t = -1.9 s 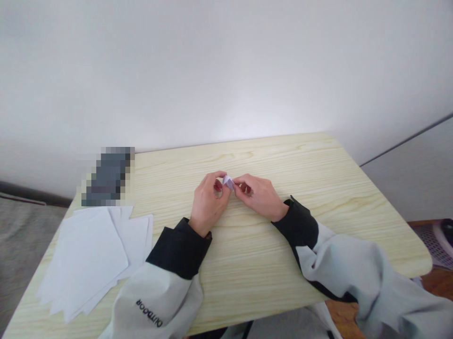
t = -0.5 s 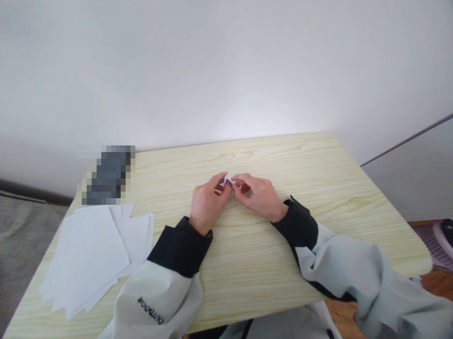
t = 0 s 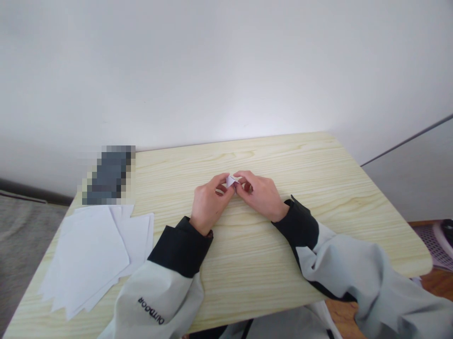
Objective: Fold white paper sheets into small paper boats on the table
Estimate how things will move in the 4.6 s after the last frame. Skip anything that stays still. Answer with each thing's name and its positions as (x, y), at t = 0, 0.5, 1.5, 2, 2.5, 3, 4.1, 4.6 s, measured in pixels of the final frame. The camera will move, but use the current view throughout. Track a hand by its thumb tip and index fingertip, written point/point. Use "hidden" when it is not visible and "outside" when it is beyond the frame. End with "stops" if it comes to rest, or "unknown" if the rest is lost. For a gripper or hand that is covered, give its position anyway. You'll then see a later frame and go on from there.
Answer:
folded white paper boat: (232, 182) (231, 184) (231, 185) (231, 186) (231, 187) (231, 182) (233, 186) (236, 191)
left hand: (231, 186)/(230, 175) (229, 185)/(231, 174) (230, 179)/(230, 174) (231, 181)/(229, 175) (231, 181)/(230, 179) (237, 188)/(235, 186) stops
right hand: (237, 186)/(233, 177) (241, 184)/(232, 183) (242, 185)/(230, 183) (237, 187)/(237, 181) (236, 187)/(237, 183) (238, 182)/(237, 179) (237, 184)/(236, 182) (237, 185)/(237, 187)

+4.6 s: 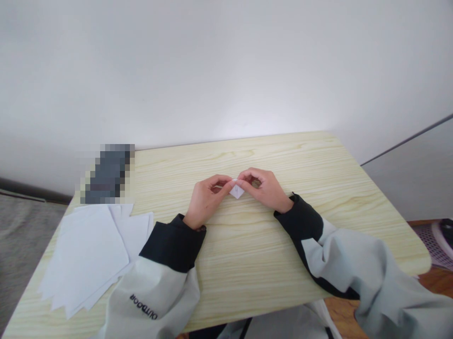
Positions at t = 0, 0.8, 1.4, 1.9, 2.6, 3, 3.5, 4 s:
folded white paper boat: (236, 189) (237, 186) (234, 173) (232, 180) stops
left hand: (237, 183)/(235, 183) (234, 179)/(233, 180) (220, 170)/(218, 170) (226, 183)/(230, 174) (228, 179)/(232, 180) (230, 176)/(231, 178) (236, 186)/(231, 181) (234, 183)/(229, 180)
right hand: (237, 183)/(237, 185) (240, 177)/(241, 179) (251, 166)/(250, 168) (245, 175)/(244, 175) (243, 178)/(241, 177) (247, 172)/(247, 174) (248, 173)/(248, 174) (243, 183)/(246, 176)

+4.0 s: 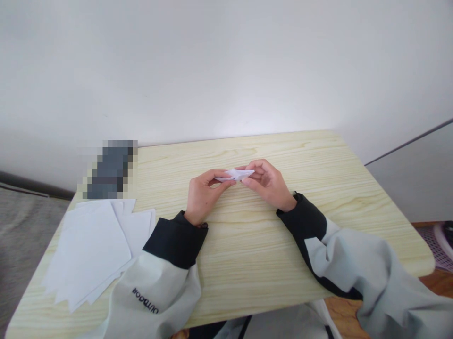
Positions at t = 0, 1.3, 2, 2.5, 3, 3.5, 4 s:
left hand: (236, 181)/(231, 178) (231, 176)/(232, 168) (233, 182)/(235, 177) (234, 182)/(235, 181) (235, 185)/(237, 182) (235, 183)/(237, 182) (231, 179)/(233, 179)
right hand: (245, 181)/(249, 174) (248, 171)/(251, 168) (242, 183)/(239, 180) (241, 182)/(239, 183) (241, 185)/(239, 184) (241, 183)/(240, 182) (242, 179)/(242, 181)

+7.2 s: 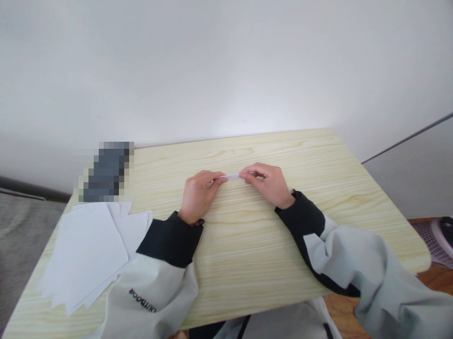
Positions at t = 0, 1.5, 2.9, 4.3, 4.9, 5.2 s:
folded white paper boat: (233, 177) (233, 184) (233, 186) (233, 178) stops
left hand: (225, 178)/(226, 179) (226, 185)/(230, 183) (231, 191)/(231, 184) (230, 183)/(228, 172) (222, 178)/(225, 174) (223, 178)/(224, 177)
right hand: (241, 175)/(240, 177) (243, 186)/(237, 184) (239, 188)/(236, 185) (243, 179)/(242, 175) (249, 173)/(243, 170) (245, 175)/(241, 174)

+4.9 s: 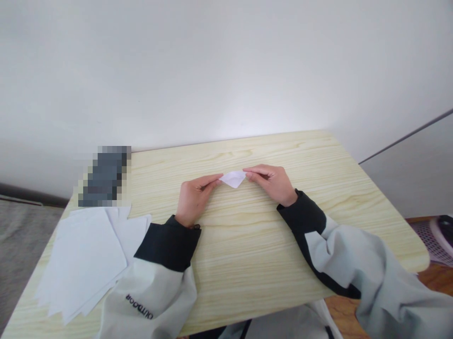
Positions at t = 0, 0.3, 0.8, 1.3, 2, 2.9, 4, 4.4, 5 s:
folded white paper boat: (234, 178) (233, 180) (234, 182) (232, 180) (233, 180) (234, 178) (249, 162) (314, 142) (313, 140)
left hand: (221, 181)/(223, 176) (222, 180)/(223, 180) (222, 181)/(225, 182) (221, 180)/(220, 175) (220, 183)/(222, 182) (220, 180)/(221, 179) (222, 183)/(222, 173) (227, 189)/(225, 172) (228, 188)/(225, 171)
right hand: (247, 175)/(242, 172) (244, 177)/(240, 176) (243, 177)/(241, 179) (246, 176)/(241, 174) (247, 178)/(244, 177) (245, 173)/(245, 173) (263, 157)/(261, 159) (330, 140)/(328, 140) (318, 140)/(320, 135)

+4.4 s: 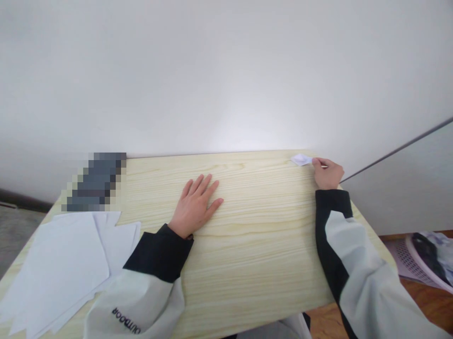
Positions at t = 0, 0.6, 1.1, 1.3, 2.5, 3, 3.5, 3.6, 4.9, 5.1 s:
square white paper sheet: (60, 266) (60, 266) (60, 266) (60, 266) (57, 266) (51, 256) (150, 220) (165, 214) (233, 193) (235, 194)
left hand: (221, 200)/(219, 183) (221, 199)/(219, 183) (217, 197)/(212, 182) (215, 197)/(211, 182) (101, 244)/(97, 232) (89, 238)/(84, 225) (170, 214)/(175, 214) (184, 210)/(188, 211) (219, 191)/(219, 189) (224, 195)/(222, 191)
right hand: (316, 160)/(315, 160) (305, 159)/(307, 155) (240, 185)/(237, 182) (229, 188)/(226, 184) (227, 193)/(224, 188) (227, 192)/(224, 188) (227, 192)/(224, 188) (226, 191)/(223, 188) (249, 176)/(257, 193) (246, 176)/(248, 189)

